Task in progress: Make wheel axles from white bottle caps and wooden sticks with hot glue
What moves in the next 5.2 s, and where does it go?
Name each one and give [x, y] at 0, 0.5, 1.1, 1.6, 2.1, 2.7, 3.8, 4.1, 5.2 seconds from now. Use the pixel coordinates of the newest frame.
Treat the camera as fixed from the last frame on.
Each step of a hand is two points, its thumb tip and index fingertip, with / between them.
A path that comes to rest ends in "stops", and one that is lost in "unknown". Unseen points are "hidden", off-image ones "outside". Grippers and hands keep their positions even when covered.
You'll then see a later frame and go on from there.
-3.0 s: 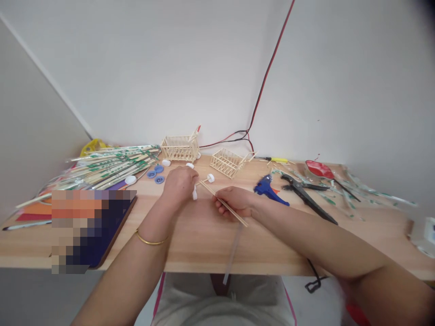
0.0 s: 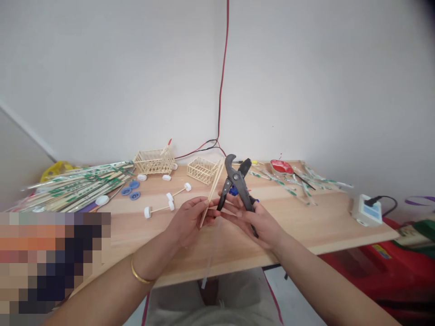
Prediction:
black cutting pliers: [237, 181] [243, 195] [228, 208] [223, 210] [224, 212] [226, 217] [227, 221] [227, 221] [272, 190]
thin wooden sticks: [212, 190] [206, 183] [206, 185] [216, 186] [222, 189] [218, 205] [218, 206] [217, 205] [204, 215]
left hand: [213, 202]/[213, 206] [203, 196]/[208, 201] [202, 196]/[206, 203] [207, 203]/[210, 207] [210, 204]/[211, 211] [216, 211]/[218, 217] [217, 219]/[215, 223] [216, 217]/[214, 222] [211, 212]/[208, 208]
right hand: [233, 215]/[227, 197] [247, 222]/[235, 204] [247, 232]/[229, 202] [240, 230]/[227, 201] [230, 232]/[230, 217] [229, 225]/[241, 238] [223, 228]/[238, 240] [222, 225]/[238, 239] [272, 200]/[281, 202]

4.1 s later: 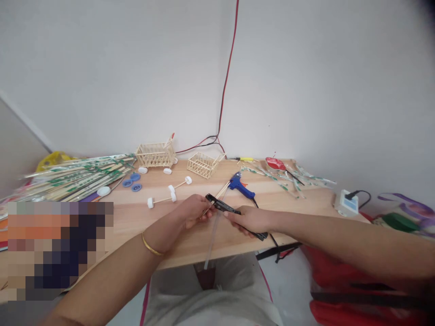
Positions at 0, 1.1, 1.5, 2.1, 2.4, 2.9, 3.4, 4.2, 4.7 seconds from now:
black cutting pliers: [228, 210] [268, 183] [277, 200] [279, 190] stops
thin wooden sticks: [219, 196] [206, 205] [207, 202] [213, 193] [212, 190] [209, 196] [204, 194] [209, 195] [174, 168]
short cut wooden stick: hidden hidden hidden hidden hidden hidden [209, 187] [205, 195] [201, 201]
left hand: [217, 206]/[216, 210] [213, 202]/[210, 198] [214, 201]/[208, 195] [214, 198]/[213, 200] [206, 196]/[209, 200] [205, 195]/[205, 191] [205, 200]/[204, 195] [206, 195]/[209, 198] [175, 171]/[177, 171]
right hand: [223, 213]/[237, 226] [268, 191]/[276, 194] [277, 191]/[284, 180] [215, 193]/[216, 196] [222, 183]/[223, 185] [218, 199]/[215, 199] [219, 195]/[212, 195] [217, 199]/[212, 191] [218, 194]/[217, 196]

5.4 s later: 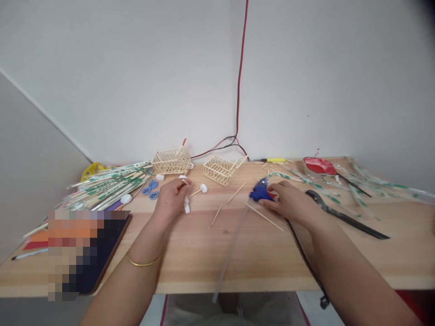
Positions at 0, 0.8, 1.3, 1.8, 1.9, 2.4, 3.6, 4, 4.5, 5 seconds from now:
blue hot glue gun: [261, 191] [277, 167] [267, 177] [285, 165] [284, 164] [304, 187] [402, 194] [332, 189] [317, 177] [286, 182]
thin wooden sticks: [186, 182] hidden hidden hidden hidden [189, 178] hidden hidden hidden [210, 185]
longer cut wooden stick: [264, 216] [264, 216] [264, 266] [254, 224] [249, 213] [230, 216] stops
clear green-printed plastic wrapper: hidden hidden hidden hidden hidden hidden [296, 166] [270, 196] [277, 193] [259, 203]
left hand: [187, 185]/[191, 185] [218, 212]/[223, 212] [256, 279]/[256, 277] [252, 237]/[248, 236] [248, 224]/[244, 224] [193, 185]/[194, 187] [280, 165]/[283, 165] [263, 191]/[261, 190] [270, 194]/[268, 197] [209, 185]/[213, 186]
right hand: [262, 199]/[268, 196] [272, 182]/[276, 176] [264, 186]/[270, 182] [276, 173]/[279, 173] [275, 174]/[279, 173] [292, 197]/[290, 199] [394, 211]/[363, 214] [310, 201]/[305, 201] [287, 183]/[290, 178] [265, 199]/[268, 199]

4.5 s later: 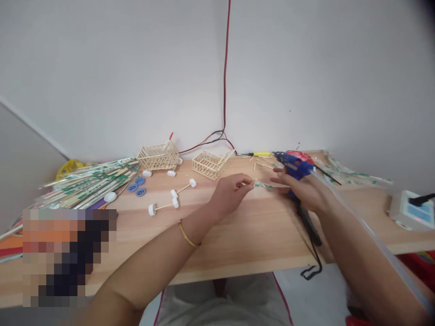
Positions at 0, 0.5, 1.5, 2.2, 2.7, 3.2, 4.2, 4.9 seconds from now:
blue hot glue gun: [295, 168] [267, 172] [206, 188] [205, 188] [204, 188] [205, 190] [203, 183] [198, 191]
thin wooden sticks: hidden [198, 179] [173, 175] [170, 176] [163, 184] hidden hidden hidden
clear green-printed plastic wrapper: [262, 185] [253, 187] [238, 190] stops
left hand: [255, 185]/[253, 188] [197, 179]/[201, 180] [175, 178]/[178, 180] [170, 180]/[172, 183] [169, 187]/[170, 189] [173, 193]/[172, 195] [175, 194]/[171, 198] [175, 194]/[171, 198]
right hand: [270, 175]/[273, 170] [249, 189]/[252, 189] [202, 196]/[202, 193] [201, 195]/[197, 188] [201, 195]/[196, 188] [201, 197]/[197, 191] [196, 189]/[195, 186] [192, 197]/[190, 192]

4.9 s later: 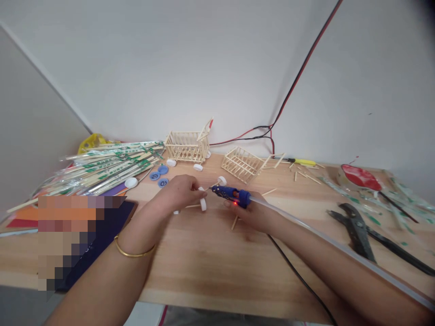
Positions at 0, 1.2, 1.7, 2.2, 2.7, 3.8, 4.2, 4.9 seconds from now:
blue hot glue gun: [234, 196] [318, 201] [312, 207] stops
left hand: [204, 192]/[197, 196] [204, 189]/[195, 186] [211, 185]/[218, 181] [204, 185]/[199, 174] [204, 193]/[197, 195] [203, 192]/[198, 193] [202, 191]/[199, 192] [205, 193]/[202, 192]
right hand: [227, 203]/[222, 194] [310, 214]/[318, 207] [271, 207]/[269, 193] [239, 195]/[236, 196] [232, 196]/[231, 195] [230, 193]/[228, 193] stops

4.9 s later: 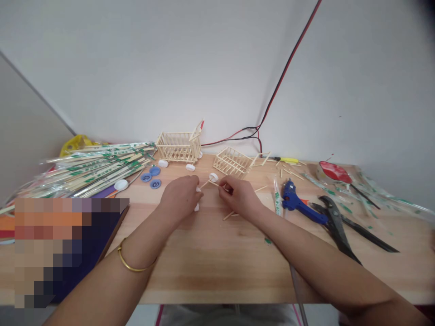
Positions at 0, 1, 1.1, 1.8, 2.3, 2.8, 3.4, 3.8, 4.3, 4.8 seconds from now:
longer cut wooden stick: hidden [233, 216] [223, 215] [209, 181] [213, 192] stops
left hand: [198, 193]/[194, 192] [211, 218]/[212, 223] [206, 216]/[207, 221] [199, 176]/[203, 178] [193, 168]/[198, 168] [200, 186]/[201, 183] [198, 194]/[199, 193] [195, 194]/[198, 191] stops
right hand: [223, 190]/[220, 190] [222, 193]/[219, 186] [222, 193]/[219, 186] [221, 193]/[219, 184] [223, 192]/[220, 185] [225, 193]/[219, 187] [223, 190]/[221, 190] [222, 191]/[221, 193] [213, 199]/[221, 203] [219, 200]/[221, 202]

